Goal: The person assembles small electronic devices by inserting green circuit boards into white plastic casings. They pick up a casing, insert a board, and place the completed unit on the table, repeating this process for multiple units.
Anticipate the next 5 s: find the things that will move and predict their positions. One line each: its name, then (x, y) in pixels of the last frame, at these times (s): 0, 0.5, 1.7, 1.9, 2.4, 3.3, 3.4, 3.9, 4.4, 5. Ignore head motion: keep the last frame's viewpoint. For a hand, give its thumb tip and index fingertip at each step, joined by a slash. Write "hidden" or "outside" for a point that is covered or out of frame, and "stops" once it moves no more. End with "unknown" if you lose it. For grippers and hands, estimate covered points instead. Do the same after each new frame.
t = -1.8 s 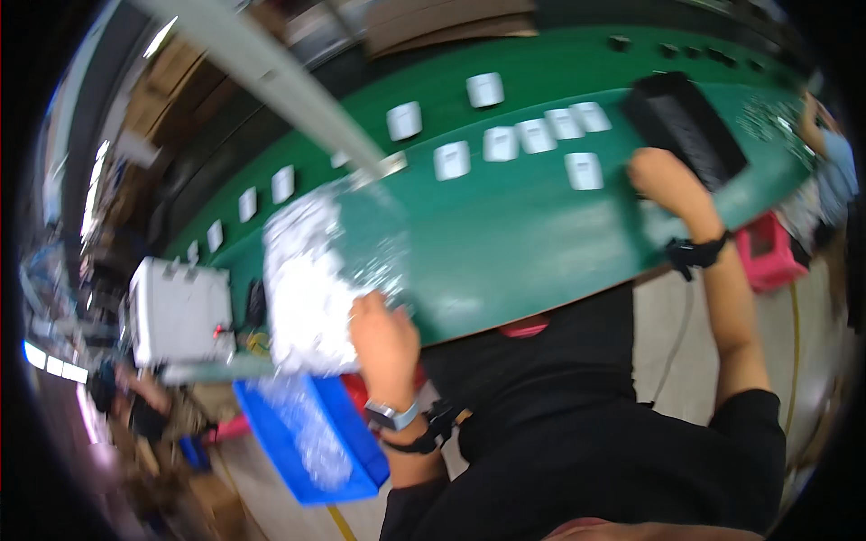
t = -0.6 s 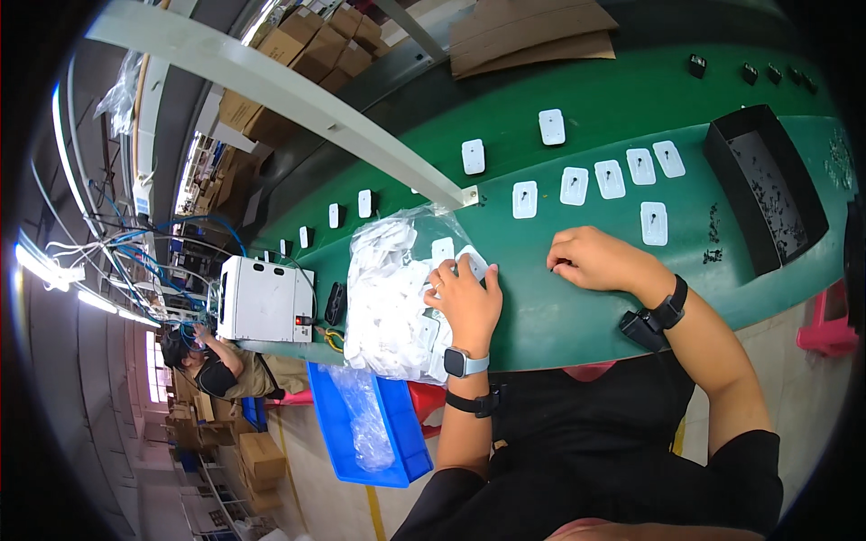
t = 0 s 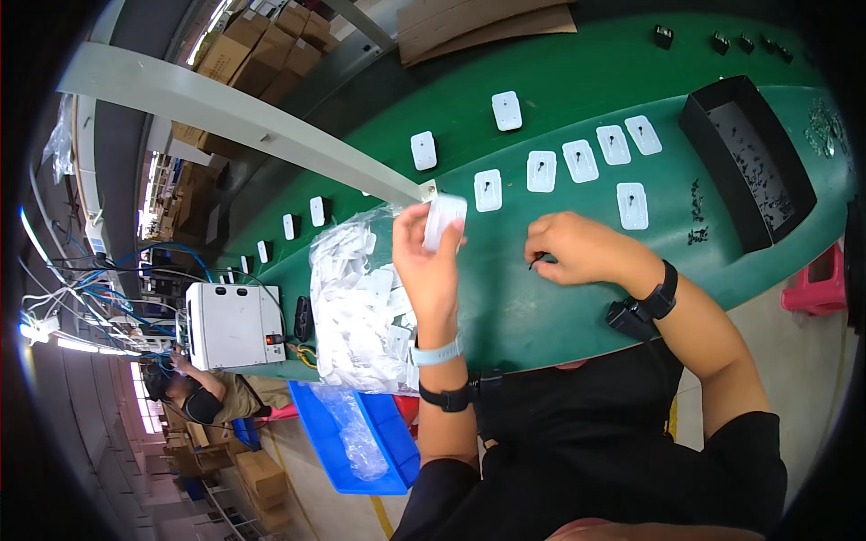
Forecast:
white plastic cover: (445, 220) (479, 182) (524, 184) (514, 191) (540, 189) (537, 192) (535, 194) (535, 194) (518, 172) (513, 166)
black housing with circuit board: (663, 37) (663, 37) (663, 37) (663, 37) (663, 37) (663, 37) (663, 37) (663, 37) (663, 37) (630, 39)
small black button piece: (530, 265) (520, 269) (541, 192) (537, 207) (548, 186) (542, 193) (541, 194) (541, 195) (522, 171) (515, 164)
left hand: (461, 221)/(433, 204) (488, 182)/(469, 167) (530, 191)/(516, 163) (522, 191)/(512, 170) (545, 200)/(536, 173) (535, 195)/(536, 179) (535, 195)/(534, 181) (538, 196)/(539, 186) (521, 177)/(526, 169) (510, 167)/(514, 159)
right hand: (547, 265)/(540, 261) (531, 272)/(522, 269) (551, 195)/(558, 184) (546, 208)/(555, 199) (557, 191)/(568, 184) (551, 196)/(553, 175) (550, 198)/(551, 177) (551, 202)/(549, 178) (582, 76)/(582, 60) (624, 49)/(623, 32)

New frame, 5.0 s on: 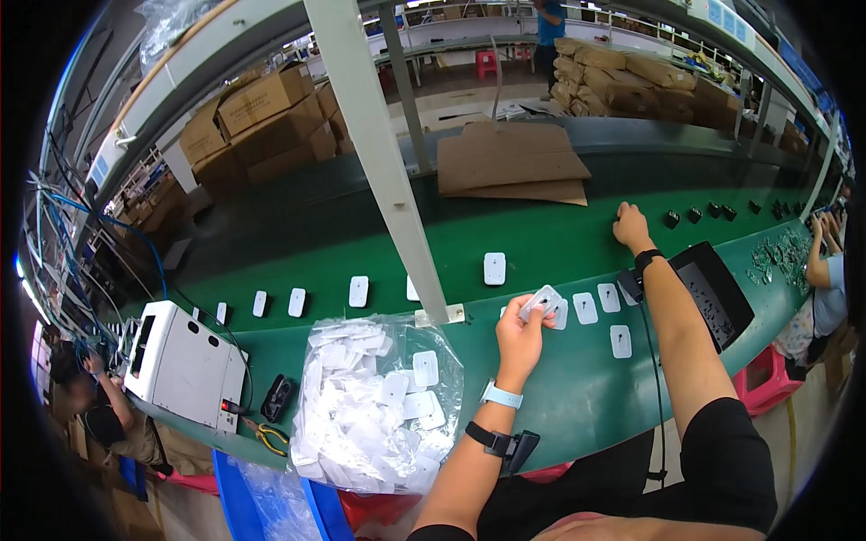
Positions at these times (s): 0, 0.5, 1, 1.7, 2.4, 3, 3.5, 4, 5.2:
white plastic cover: (540, 304) (535, 296) (540, 291) (567, 297) (579, 306) (568, 303) (573, 303) (553, 288) (574, 242)
black housing with circuit board: (624, 217) (611, 217) (596, 226) (586, 306) (593, 307) (581, 304) (581, 304) (561, 287) (580, 242)
small black button piece: (543, 303) (537, 295) (542, 287) (575, 293) hidden hidden (576, 300) (557, 283) hidden
left hand: (539, 305)/(540, 299) (530, 301)/(528, 282) (514, 297)/(532, 283) (546, 317)/(550, 300) (559, 332)/(557, 310) (561, 327)/(556, 309) (573, 320)/(558, 291) (547, 296)/(542, 285) (553, 302)/(548, 294)
right hand: (618, 224)/(621, 209) (617, 214)/(613, 212) (599, 220)/(598, 218) (578, 321)/(580, 300) (581, 317)/(575, 296) (576, 313)/(578, 293) (579, 306)/(583, 286) (564, 288)/(563, 266) (582, 242)/(585, 236)

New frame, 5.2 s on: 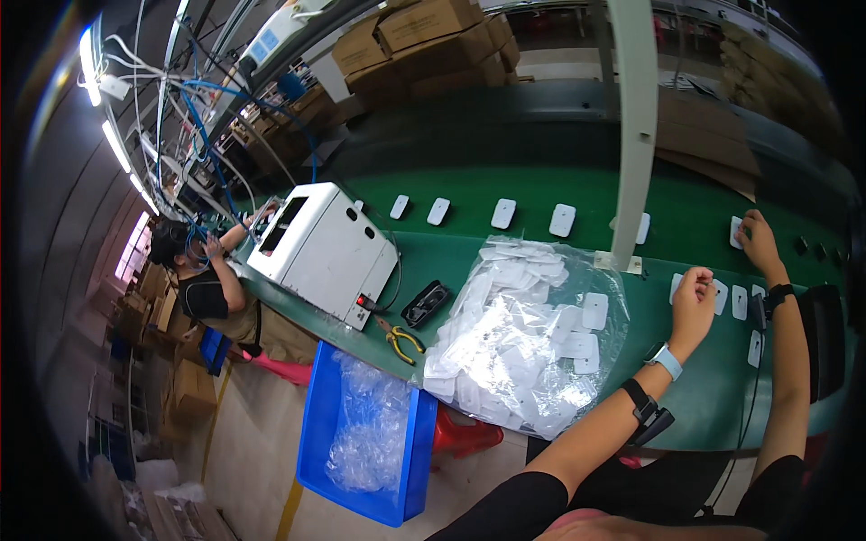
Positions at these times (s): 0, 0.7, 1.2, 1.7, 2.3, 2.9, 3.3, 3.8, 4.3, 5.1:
white plastic cover: (594, 311) (594, 311) (594, 311) (594, 311) (594, 311) (594, 311) (583, 305) (708, 295) (722, 299) (728, 299)
left hand: (711, 285)/(709, 275) (692, 283)/(693, 284) (690, 285)/(691, 283) (691, 286)/(691, 284) (695, 291)/(696, 290) (712, 313)/(714, 303) (572, 315)/(562, 305) (696, 306)/(691, 271) (710, 313)/(712, 287) (714, 309)/(714, 294)
right hand: (741, 236)/(745, 232) (791, 345)/(793, 340) (785, 365)/(786, 363) (786, 361)/(785, 361) (730, 297)/(730, 294) (718, 303)/(718, 302) (714, 309)/(715, 308) (721, 309)/(726, 305) (724, 305)/(729, 302) (724, 302)/(721, 294)

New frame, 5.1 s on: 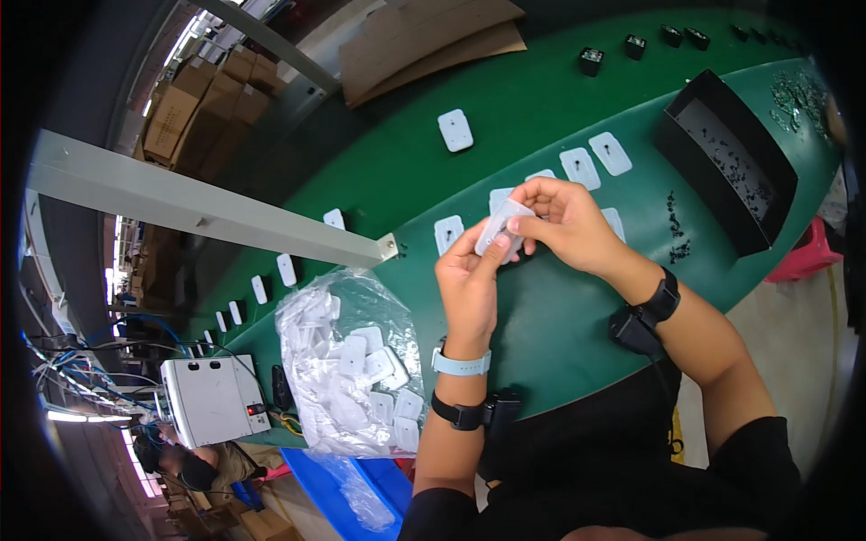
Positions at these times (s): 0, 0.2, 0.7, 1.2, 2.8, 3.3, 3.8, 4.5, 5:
white plastic cover: (502, 227) (505, 231) (475, 229) (439, 230) (502, 214) (482, 222) (494, 230) (480, 211) (471, 144)
black housing with circuit board: (590, 61) (590, 61) (565, 132) (515, 248) (519, 213) (497, 221) (503, 231) (486, 215) (478, 148)
small black button piece: (506, 226) (509, 230) (466, 232) (432, 230) hidden hidden (488, 230) (474, 209) (470, 139)
left hand: (502, 238)/(500, 214) (506, 234)/(508, 218) (485, 223)/(489, 220) (448, 227)/(447, 218) (513, 228)/(512, 199) (520, 227)/(505, 196) (526, 231)/(497, 197) (504, 210)/(491, 197) (499, 210)/(499, 209)
right hand: (512, 222)/(507, 210) (512, 228)/(509, 213) (570, 82)/(576, 56) (519, 253)/(501, 230) (530, 226)/(520, 197) (535, 215)/(528, 185) (530, 214)/(528, 178) (520, 186)/(505, 153) (505, 120)/(510, 98)

